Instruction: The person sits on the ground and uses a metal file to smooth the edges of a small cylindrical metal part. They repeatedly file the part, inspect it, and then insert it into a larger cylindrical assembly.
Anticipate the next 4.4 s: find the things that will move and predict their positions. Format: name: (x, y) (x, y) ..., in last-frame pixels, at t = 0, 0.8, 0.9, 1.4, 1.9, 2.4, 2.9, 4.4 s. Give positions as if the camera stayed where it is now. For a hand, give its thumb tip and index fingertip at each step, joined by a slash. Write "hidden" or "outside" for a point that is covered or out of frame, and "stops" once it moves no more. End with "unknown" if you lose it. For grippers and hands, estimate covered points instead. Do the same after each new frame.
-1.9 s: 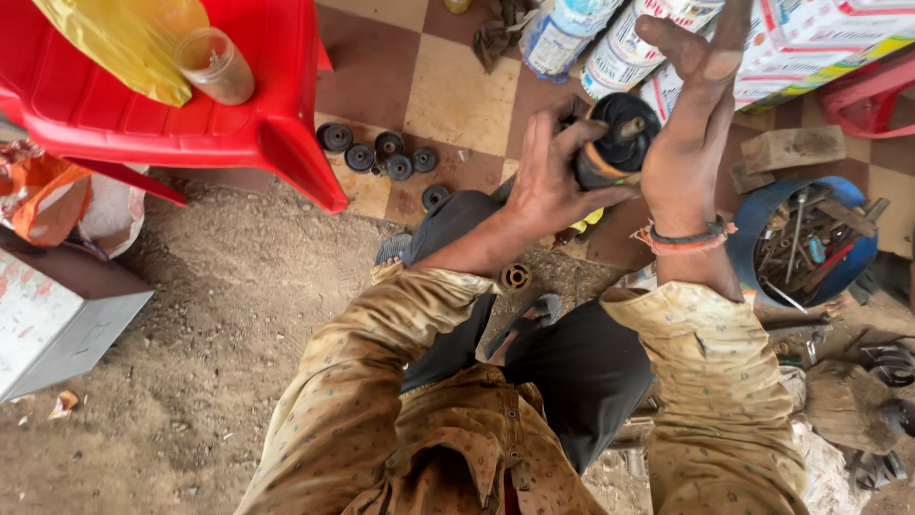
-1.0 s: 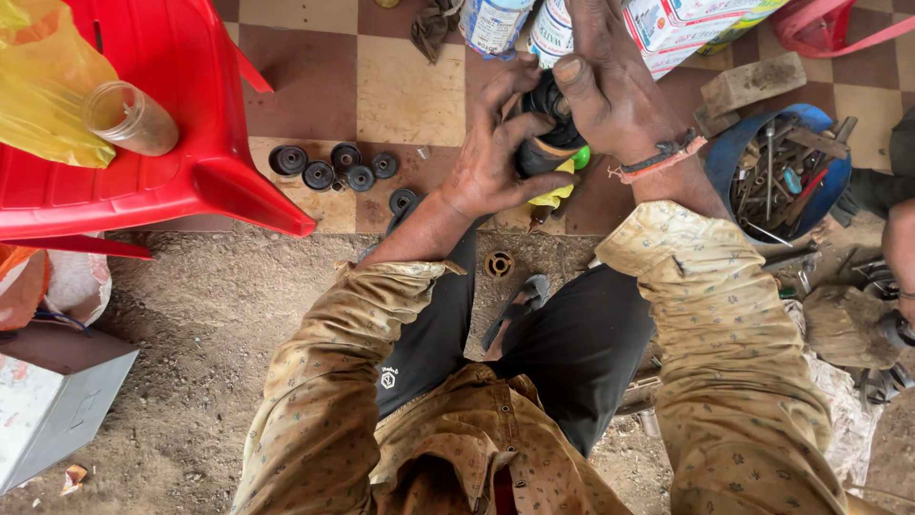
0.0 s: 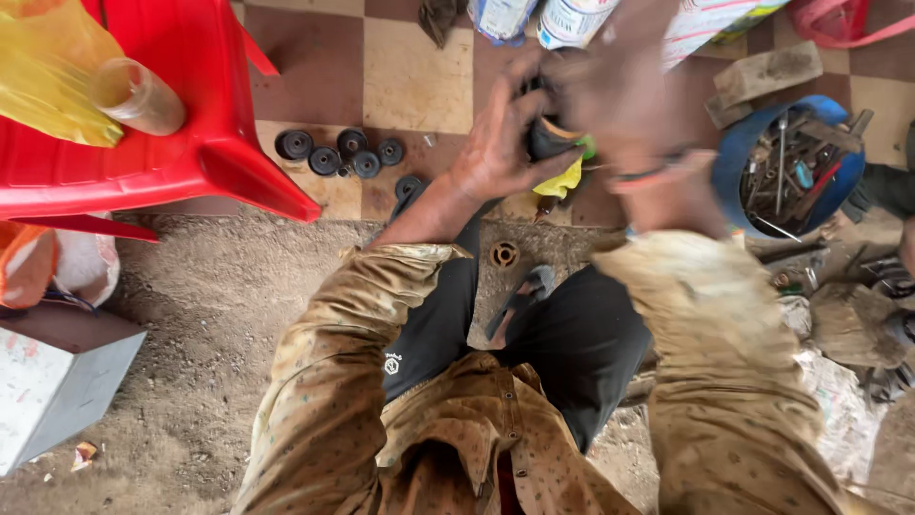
long cylindrical metal pump assembly with black impeller end: (552, 126) (578, 125) (584, 130) (566, 125) (543, 157) (547, 158) (547, 162) (577, 170)
left hand: (576, 151)/(549, 95) (583, 181)/(571, 101) (588, 182)/(573, 107) (564, 182)/(561, 89) (548, 162)/(569, 117) (556, 144)/(563, 121) (544, 146)/(551, 126) (552, 162)/(563, 139)
right hand: (569, 45)/outside (645, 36)/outside (654, 57)/outside (610, 166)/(679, 61) (496, 205)/(555, 133) (493, 208)/(573, 126) (492, 210)/(572, 127) (515, 191)/(601, 111)

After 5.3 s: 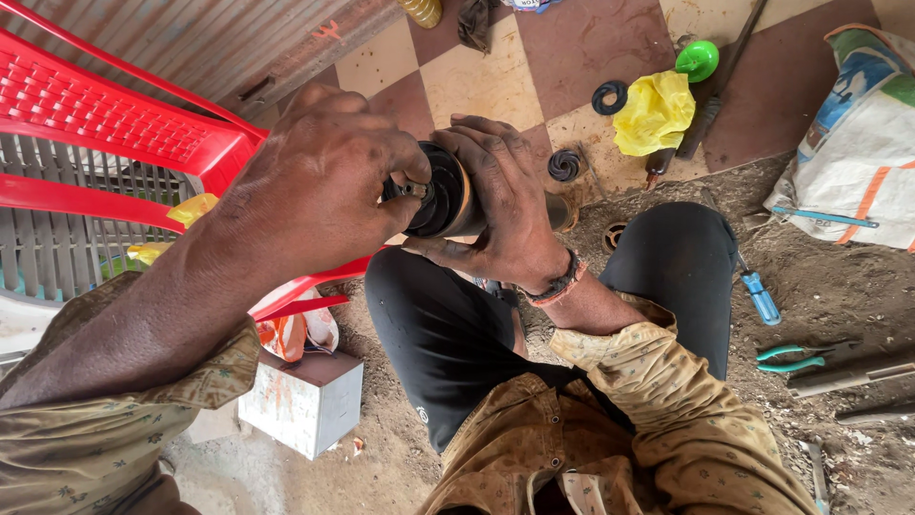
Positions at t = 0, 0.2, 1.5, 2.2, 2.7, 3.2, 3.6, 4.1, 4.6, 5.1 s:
long cylindrical metal pump assembly with black impeller end: (460, 197) (462, 197) (471, 197) (470, 194) (467, 185) (471, 186) (472, 191) (469, 191) (466, 190) (473, 176)
left hand: (410, 208)/(412, 184) (409, 206)/(412, 182) (409, 205)/(412, 185) (407, 203)/(415, 180) (396, 190)/(397, 165) (404, 190)/(413, 172) (402, 196)/(408, 178) (402, 198)/(407, 179) (388, 193)/(377, 142) outside
right hand: (405, 248)/(438, 138) (405, 250)/(439, 139) (405, 251)/(440, 138) (412, 249)/(455, 129) (421, 236)/(457, 130) (435, 234)/(462, 130) (437, 238)/(464, 136) (435, 240)/(461, 141) (434, 238)/(464, 137) (461, 217)/(494, 144)

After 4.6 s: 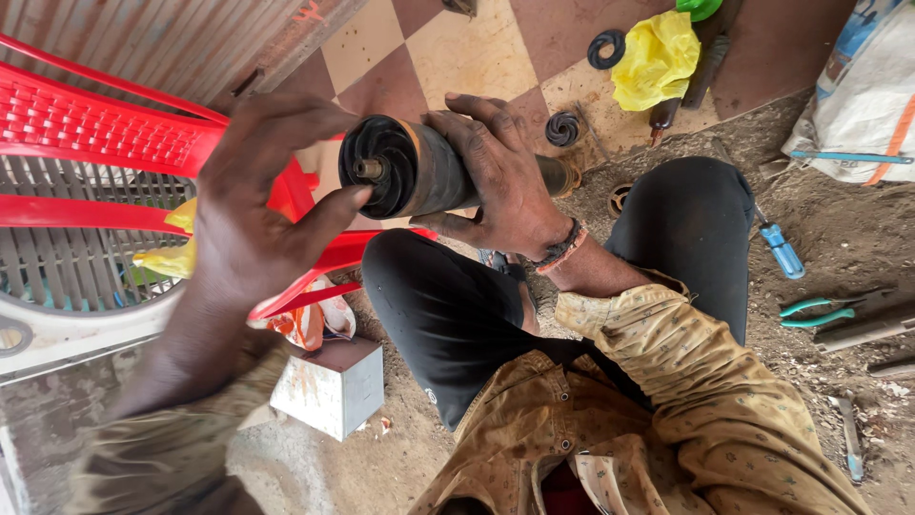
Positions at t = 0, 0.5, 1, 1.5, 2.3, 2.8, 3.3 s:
long cylindrical metal pump assembly with black impeller end: (443, 170) (451, 153) (472, 124) (422, 175) (390, 202) (393, 205) (402, 203)
left hand: (351, 185)/(328, 133) outside (452, 220)/(319, 174) (482, 175)/(387, 100) (454, 214)/(362, 129) (460, 219)/(369, 132) (467, 220)/(377, 130)
right hand: (417, 222)/(433, 114) (446, 197)/(466, 117) (480, 176)/(491, 101) (420, 142)/(387, 81) (388, 180)/(312, 137) (385, 191)/(333, 157) (399, 186)/(361, 162)

